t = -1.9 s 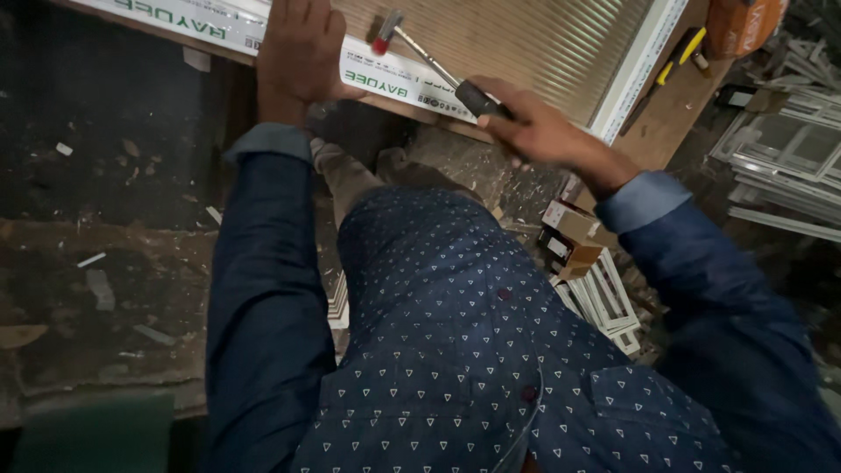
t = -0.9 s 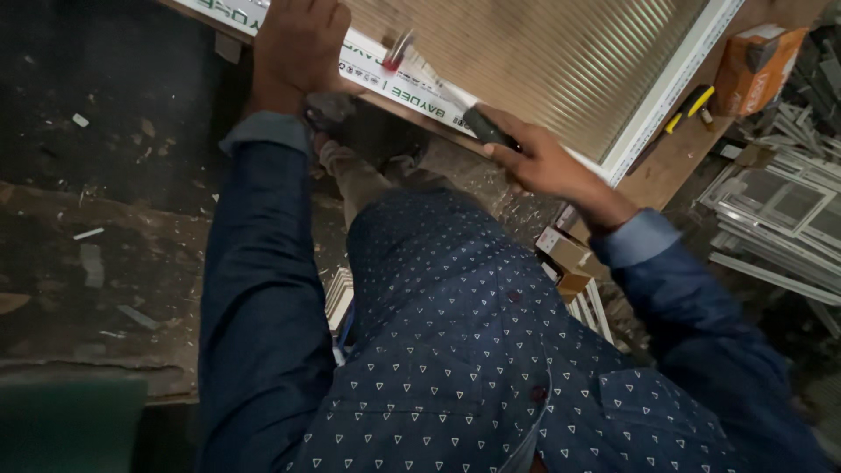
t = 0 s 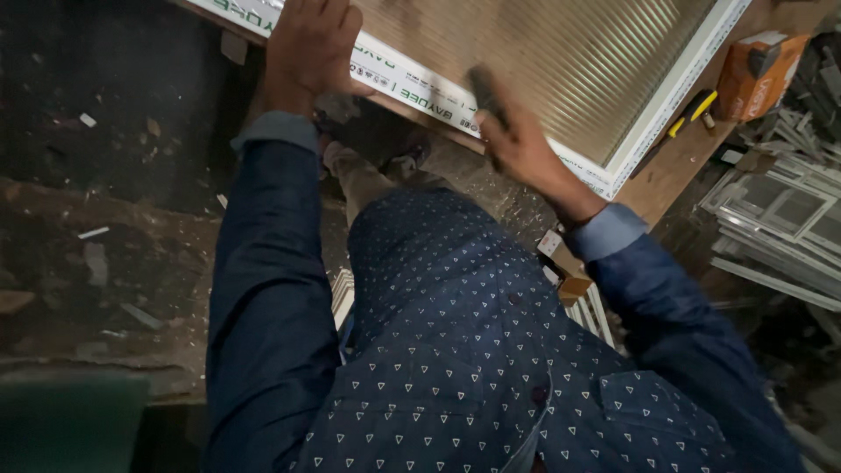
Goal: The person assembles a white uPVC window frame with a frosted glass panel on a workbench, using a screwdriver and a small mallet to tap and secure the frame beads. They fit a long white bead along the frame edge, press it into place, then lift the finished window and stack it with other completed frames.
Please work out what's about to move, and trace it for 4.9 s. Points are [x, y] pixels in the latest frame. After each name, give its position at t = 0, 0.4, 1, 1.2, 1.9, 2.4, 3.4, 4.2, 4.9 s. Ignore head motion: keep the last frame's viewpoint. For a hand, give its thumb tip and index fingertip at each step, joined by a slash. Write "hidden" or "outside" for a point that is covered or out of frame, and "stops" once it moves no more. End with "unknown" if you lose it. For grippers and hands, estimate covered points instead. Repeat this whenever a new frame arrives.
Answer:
small red-tipped mallet with black grip: [478, 81] [434, 90] [497, 90] [457, 88] [377, 51] [397, 70] [409, 72] [419, 35] [387, 15]
left hand: [368, 84]/[343, 19] [359, 60]/[348, 14] [346, 64]/[329, 2] [320, 53]/outside [305, 70]/outside [306, 60]/[285, 2] [337, 66]/[312, 14] [339, 70]/[312, 12] [288, 46]/outside
right hand: [478, 122]/[482, 69] [474, 139]/[467, 92] [503, 136]/[499, 125] [475, 131]/[468, 113] [397, 99]/[401, 76] [408, 125]/[419, 103] [436, 130]/[438, 83] [436, 104]/[447, 52] [403, 82]/[422, 26]

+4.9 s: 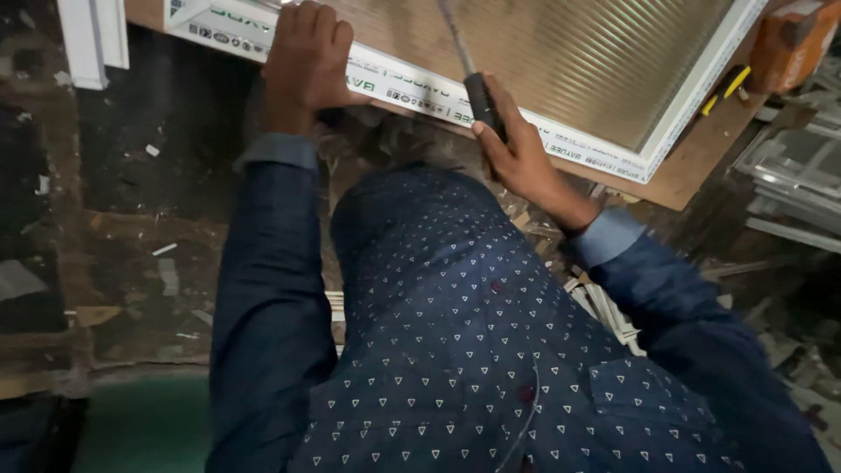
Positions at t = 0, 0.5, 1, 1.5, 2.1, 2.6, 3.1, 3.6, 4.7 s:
small red-tipped mallet with black grip: [467, 66] [434, 70] [357, 64] [429, 86] [480, 150] [579, 175] [677, 149] [683, 102] [708, 118]
left hand: [364, 89]/[335, 40] [352, 88]/[330, 25] [302, 99]/[255, 50] [260, 39]/outside [380, 55]/[379, 84] [509, 127]/[506, 105] [475, 148]/[465, 132] [483, 160]/[469, 143] [466, 129]/[486, 91]
right hand: [484, 122]/[496, 69] [461, 127]/[460, 79] [403, 120]/[398, 69] [440, 142]/[457, 103] [478, 185]/[488, 151] [542, 192]/[551, 179] [627, 151]/[621, 157] [643, 127]/[659, 115] [515, 173]/[529, 142]

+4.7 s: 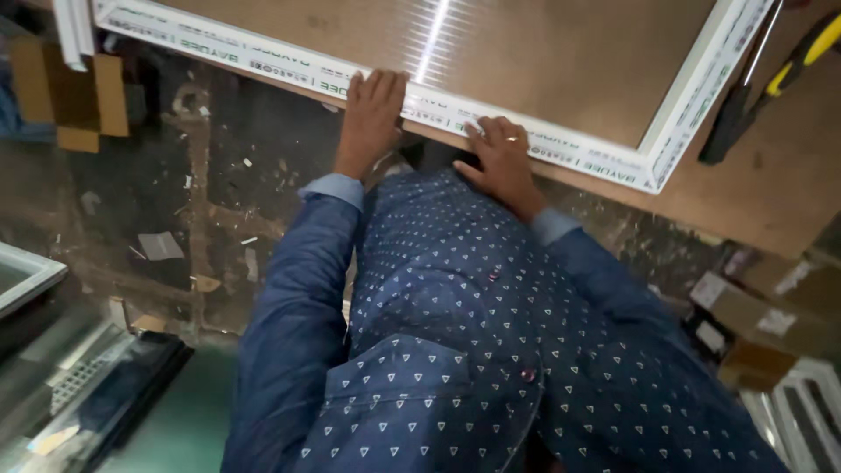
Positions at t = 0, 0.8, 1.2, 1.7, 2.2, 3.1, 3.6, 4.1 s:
white uPVC window with ribbed glass: [473, 33] [473, 33] [473, 33] [473, 33] outside outside outside outside
left hand: [399, 116]/[404, 73] [339, 92]/[350, 63] [345, 92]/[355, 64] [445, 48]/[457, 16] outside unknown
right hand: [460, 164]/[469, 128] [440, 145]/[443, 102] [435, 134]/[443, 123] [583, 164]/[566, 163] [527, 166]/[516, 160] outside unknown

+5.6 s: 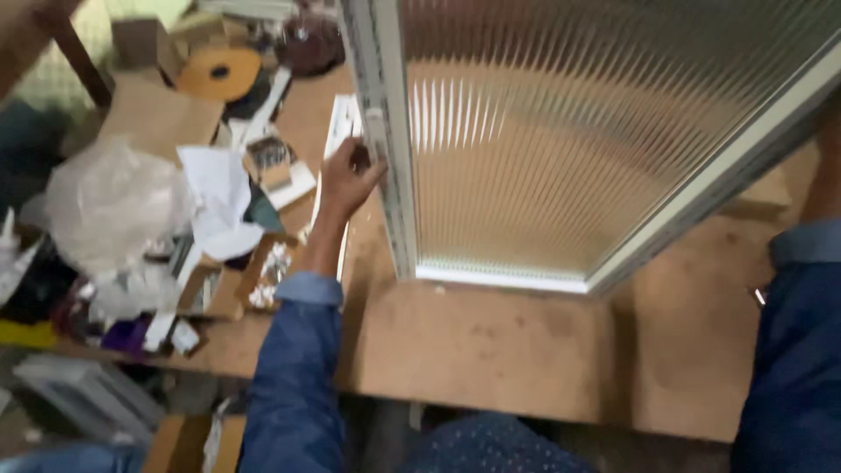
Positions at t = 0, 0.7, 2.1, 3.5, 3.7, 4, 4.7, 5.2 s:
white uPVC window with ribbed glass: [552, 118] [576, 87] [432, 373] outside outside outside outside outside
left hand: [383, 166]/[368, 150] [404, 150]/[393, 134] outside outside outside outside outside outside
right hand: outside/[818, 23] [767, 163]/[731, 151] unknown

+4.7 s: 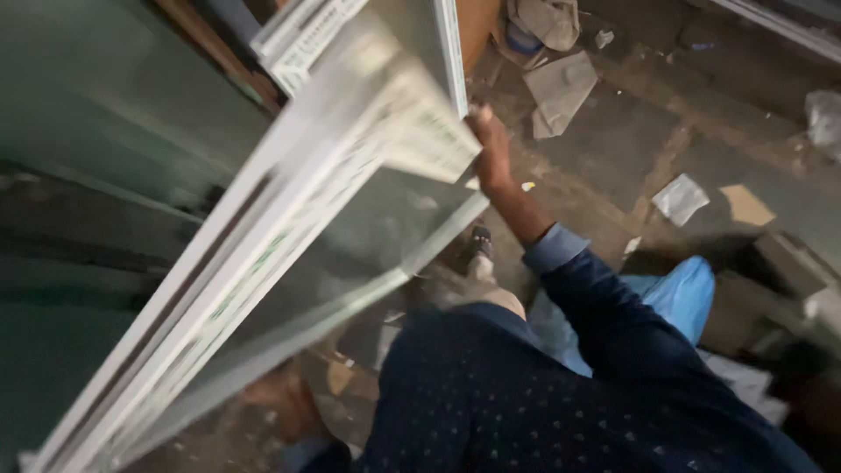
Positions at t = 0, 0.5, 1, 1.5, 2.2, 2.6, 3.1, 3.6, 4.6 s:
white uPVC window with ribbed glass: [315, 263] [460, 206] [460, 176] [450, 141] [437, 111] [381, 91] [381, 91] [381, 91] hidden
left hand: [229, 368]/[233, 342] [304, 288]/[301, 280] [336, 265]/[332, 263] [362, 243]/[357, 246] [348, 190]/[342, 194] [386, 212]/[378, 215] [522, 346]/[522, 353] [546, 408]/[546, 406] outside
right hand: [483, 119]/[465, 123] [584, 77]/[564, 87] [563, 50]/[549, 64] [527, 34]/[516, 51] [499, 14]/[490, 31] [482, 73]/[484, 81] [429, 187]/[427, 183] [387, 350]/[382, 350] outside

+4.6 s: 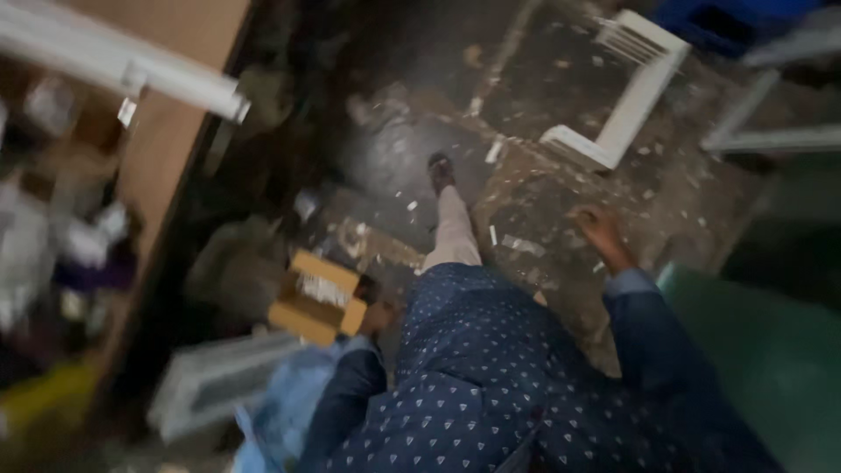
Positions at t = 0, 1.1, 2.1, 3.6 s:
left hand: [411, 293]/[401, 295] outside outside outside
right hand: [566, 209]/[566, 209] outside outside outside

